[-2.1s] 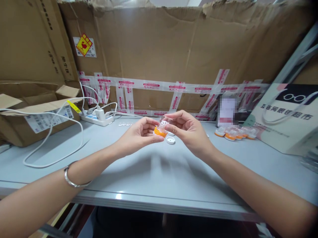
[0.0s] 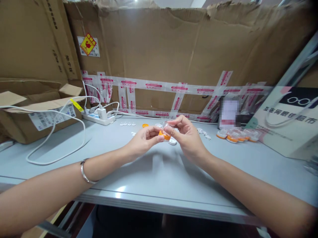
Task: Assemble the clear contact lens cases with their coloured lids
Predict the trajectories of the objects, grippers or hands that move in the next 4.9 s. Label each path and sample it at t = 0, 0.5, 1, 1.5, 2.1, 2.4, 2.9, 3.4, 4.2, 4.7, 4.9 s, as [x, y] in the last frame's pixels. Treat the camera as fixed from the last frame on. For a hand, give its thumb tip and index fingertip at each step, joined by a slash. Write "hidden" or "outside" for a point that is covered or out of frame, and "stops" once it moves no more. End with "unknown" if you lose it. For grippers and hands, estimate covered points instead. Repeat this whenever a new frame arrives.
orange case base with white insert: [164, 135] [165, 135] [162, 132] [159, 143] [157, 134] [158, 137] [161, 139] [161, 138] [159, 130] stops
clear dome cover: [166, 128] [167, 126] [164, 125] [161, 134] [160, 128] [164, 134] [164, 134] [165, 135] [156, 123] stops
left hand: [166, 137]/[167, 133] [161, 134]/[169, 135] [157, 131]/[166, 120] [158, 146]/[168, 128] [163, 139]/[161, 133] [165, 141]/[168, 137] [162, 138]/[168, 141] [169, 142]/[168, 139] [161, 131]/[163, 130] stops
right hand: [167, 128]/[172, 126] [173, 120]/[171, 123] [167, 138]/[165, 118] [165, 146]/[162, 128] [162, 140]/[162, 126] [168, 125]/[170, 133] [168, 133]/[165, 131] [166, 128]/[163, 132] [160, 139]/[166, 120] [160, 131]/[156, 129] [161, 132]/[156, 131]

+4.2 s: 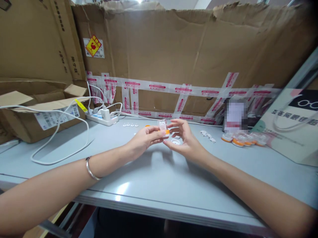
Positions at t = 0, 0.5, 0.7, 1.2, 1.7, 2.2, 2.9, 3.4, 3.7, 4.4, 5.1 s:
orange case base with white insert: [165, 133] [164, 131] [166, 131] [165, 131] [163, 133] [206, 117] [216, 127] [222, 133] stops
clear dome cover: [163, 125] [162, 123] [163, 123] [162, 124] [164, 126] [210, 112] [217, 119] [222, 125] [225, 129] stops
left hand: [166, 133]/[168, 132] [166, 132]/[168, 133] [166, 132]/[168, 134] [165, 133]/[168, 134] [167, 137]/[167, 131] [164, 136]/[165, 123] [122, 123]/[125, 122] [130, 119]/[131, 120] [161, 136]/[161, 137] [165, 134]/[164, 128] [137, 116]/[134, 120]
right hand: [166, 142]/[172, 122] [166, 133]/[161, 131] [167, 134]/[162, 133] [167, 135]/[165, 134] [169, 133]/[164, 132] [201, 114]/[205, 110] [219, 130]/[222, 127] [215, 120]/[218, 116] [187, 129]/[185, 126] [177, 136]/[175, 134] [183, 135]/[180, 135]

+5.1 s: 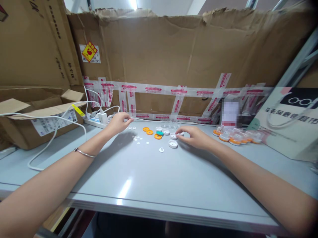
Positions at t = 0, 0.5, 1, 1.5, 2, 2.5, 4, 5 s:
orange round lid: [158, 137] [158, 137] [156, 139] [162, 142] [162, 149] stops
left hand: [134, 119]/[131, 123] [137, 124]/[139, 125] [155, 142]/[155, 141] [159, 143]/[159, 144] [162, 151]/[163, 141] [128, 132]/[130, 134] [128, 124]/[128, 126] [161, 147]/[161, 149]
right hand: [178, 136]/[176, 136] [177, 134]/[173, 135] [173, 146]/[174, 144] [175, 148]/[175, 143] [175, 148]/[175, 144] [175, 145]/[175, 142] [177, 136]/[177, 137] [164, 153]/[162, 148]

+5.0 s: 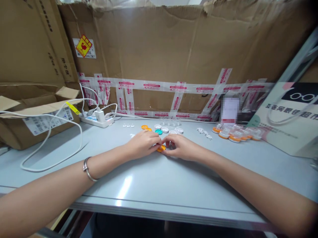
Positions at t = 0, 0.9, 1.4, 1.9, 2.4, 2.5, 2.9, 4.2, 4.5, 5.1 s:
left hand: [160, 146]/[160, 147] [151, 148]/[160, 149] [152, 150]/[162, 147] [153, 150]/[161, 148] [152, 151]/[161, 149] [152, 150]/[161, 149] [152, 148]/[159, 149] [140, 145]/[143, 145] [154, 148]/[156, 149] [158, 156]/[158, 157]

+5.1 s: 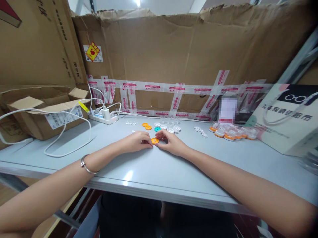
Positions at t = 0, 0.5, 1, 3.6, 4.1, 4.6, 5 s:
tiny white plastic piece: hidden hidden [145, 136] [143, 135] [152, 133] [157, 136] [154, 140]
left hand: [152, 147]/[153, 148] [153, 139]/[153, 140] [141, 131]/[143, 132] [141, 135]/[144, 136] [151, 133]/[151, 133] [152, 142]/[152, 135] [153, 143]/[153, 140]

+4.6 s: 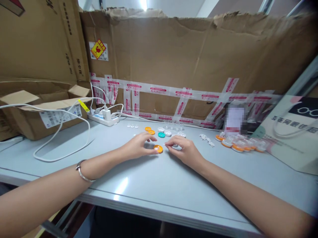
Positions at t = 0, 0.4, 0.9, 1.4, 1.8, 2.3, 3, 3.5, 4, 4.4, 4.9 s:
white round case base: [174, 142] [174, 142] [174, 142] [174, 142] [174, 142] [174, 143] [164, 144] [159, 142] [159, 144] [159, 147] [160, 148]
left hand: [160, 151]/[159, 142] [161, 152]/[160, 148] [161, 153]/[160, 149] [161, 153]/[160, 148] [160, 154]/[160, 149] [160, 156]/[159, 146] [161, 140]/[166, 139] [159, 144]/[158, 144] [157, 146]/[157, 145] [157, 148]/[157, 149] [157, 149]/[158, 150]
right hand: [168, 145]/[165, 147] [164, 149]/[162, 151] [164, 150]/[161, 152] [165, 152]/[160, 153] [185, 131]/[181, 130] [177, 144]/[177, 146] [170, 141]/[169, 144] [160, 160]/[164, 142] [161, 156]/[166, 141] stops

